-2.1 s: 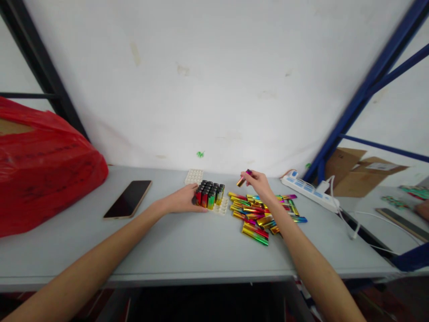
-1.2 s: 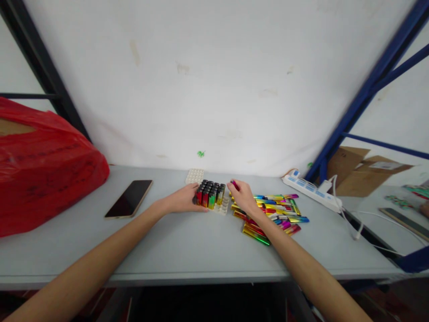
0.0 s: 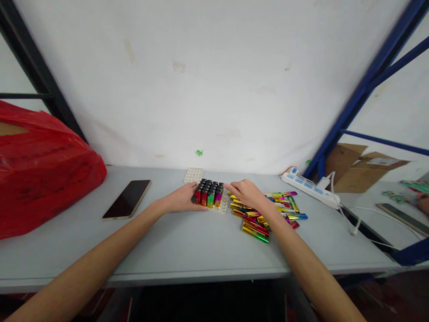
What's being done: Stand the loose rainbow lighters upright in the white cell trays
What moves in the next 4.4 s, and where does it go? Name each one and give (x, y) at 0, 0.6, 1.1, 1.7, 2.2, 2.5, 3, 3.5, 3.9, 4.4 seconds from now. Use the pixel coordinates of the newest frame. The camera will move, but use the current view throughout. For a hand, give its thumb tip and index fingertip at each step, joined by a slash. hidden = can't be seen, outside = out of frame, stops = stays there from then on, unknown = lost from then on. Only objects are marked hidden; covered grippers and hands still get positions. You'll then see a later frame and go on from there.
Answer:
red and gold lighter: hidden (236, 190) (238, 180) (238, 183) (230, 188) (221, 198) (217, 200) stops
blue and gold lighter: hidden hidden hidden hidden hidden hidden hidden (253, 194) (247, 190) (243, 175)
right hand: (224, 188)/(232, 197) (239, 191)/(240, 191) (237, 171)/(237, 175) (230, 178)/(237, 189) (224, 183)/(230, 192) (219, 198)/(226, 203) (219, 196)/(230, 203) (255, 198)/(250, 196) (250, 192)/(248, 192) (244, 177)/(240, 171)

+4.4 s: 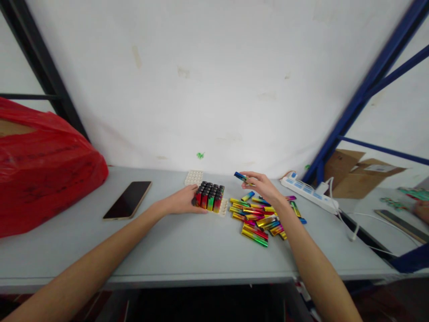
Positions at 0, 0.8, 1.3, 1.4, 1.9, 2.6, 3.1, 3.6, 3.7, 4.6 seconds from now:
blue and gold lighter: (243, 178) (238, 184) (232, 185) (230, 185) (227, 191) (226, 194) stops
green and gold lighter: hidden hidden hidden hidden hidden (237, 202) (238, 202) (243, 178) stops
right hand: (245, 180)/(240, 175) (229, 180)/(238, 192) unknown

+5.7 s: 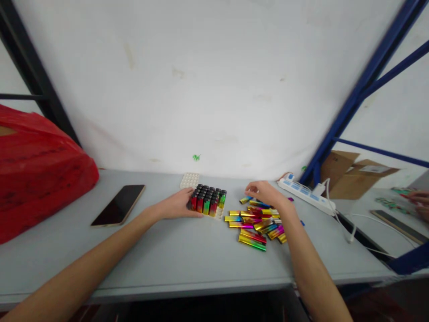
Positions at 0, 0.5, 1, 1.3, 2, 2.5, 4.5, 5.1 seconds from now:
blue and gold lighter: (247, 199) (243, 197) (242, 184) (238, 187) (236, 188) (239, 189) (222, 202) (222, 202)
right hand: (245, 194)/(245, 195) (245, 199)/(245, 196) (240, 174)/(238, 183) (233, 177)/(232, 188) (226, 184)/(232, 196) (229, 186)/(238, 195) (256, 185)/(251, 186) (269, 200)/(266, 191)

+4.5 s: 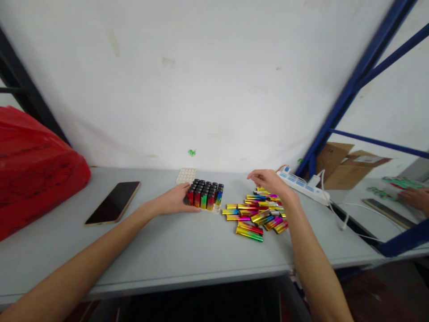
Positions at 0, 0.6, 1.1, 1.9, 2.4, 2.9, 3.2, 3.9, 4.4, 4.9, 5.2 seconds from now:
magenta and gold lighter: hidden hidden hidden (259, 173) (239, 175) (233, 184) (232, 184) (219, 194) stops
red and gold lighter: hidden hidden hidden hidden hidden hidden hidden hidden hidden (231, 196) (237, 183)
right hand: (252, 179)/(247, 180) (266, 193)/(263, 184) (256, 188)/(250, 183) (258, 176)/(259, 173) (236, 168)/(233, 176) (230, 175)/(234, 188) (229, 172)/(226, 186) (217, 192)/(223, 198) (223, 201)/(227, 203) (231, 198)/(232, 199) (234, 178)/(236, 184)

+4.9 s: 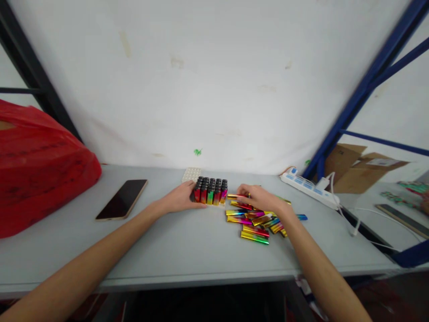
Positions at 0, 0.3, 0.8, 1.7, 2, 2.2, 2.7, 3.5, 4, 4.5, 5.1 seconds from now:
white cell tray filled with lighters: (210, 199) (209, 198) (209, 198) (209, 199) (209, 199) (209, 199) (209, 199) (220, 186) (222, 180) stops
red and gold lighter: (237, 197) (243, 184) (239, 185) (231, 192) (226, 197) (224, 197) (235, 179) stops
left hand: (207, 207)/(205, 190) (208, 207)/(205, 189) (207, 206)/(205, 188) (207, 206)/(206, 187) (207, 207)/(206, 189) (207, 207)/(206, 189) (207, 206)/(205, 190) (217, 193)/(210, 183) (220, 187)/(209, 178) (218, 187)/(210, 178) (195, 190)/(192, 181)
right hand: (236, 199)/(238, 199) (239, 178)/(241, 185) (229, 179)/(235, 191) (224, 192)/(233, 200) (223, 198)/(228, 202) (222, 199)/(227, 202) (237, 184)/(236, 188) (257, 177)/(252, 175) (256, 180)/(250, 180) stops

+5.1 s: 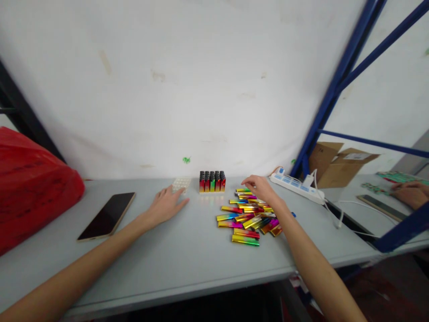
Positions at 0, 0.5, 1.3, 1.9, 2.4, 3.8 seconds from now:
empty white cell tray: (180, 185) (193, 202) (210, 206) (213, 207) (215, 207) (210, 210)
green and gold lighter: (243, 191) (243, 191) (244, 178) (238, 180) (233, 186) (206, 195)
left hand: (186, 199)/(183, 189) (186, 217)/(189, 213) (202, 218)/(200, 199) (207, 219)/(203, 204) stops
right hand: (247, 184)/(241, 185) (248, 190)/(243, 186) (245, 178)/(244, 181) (231, 176)/(233, 184) (226, 183)/(232, 193) (201, 198)/(207, 200)

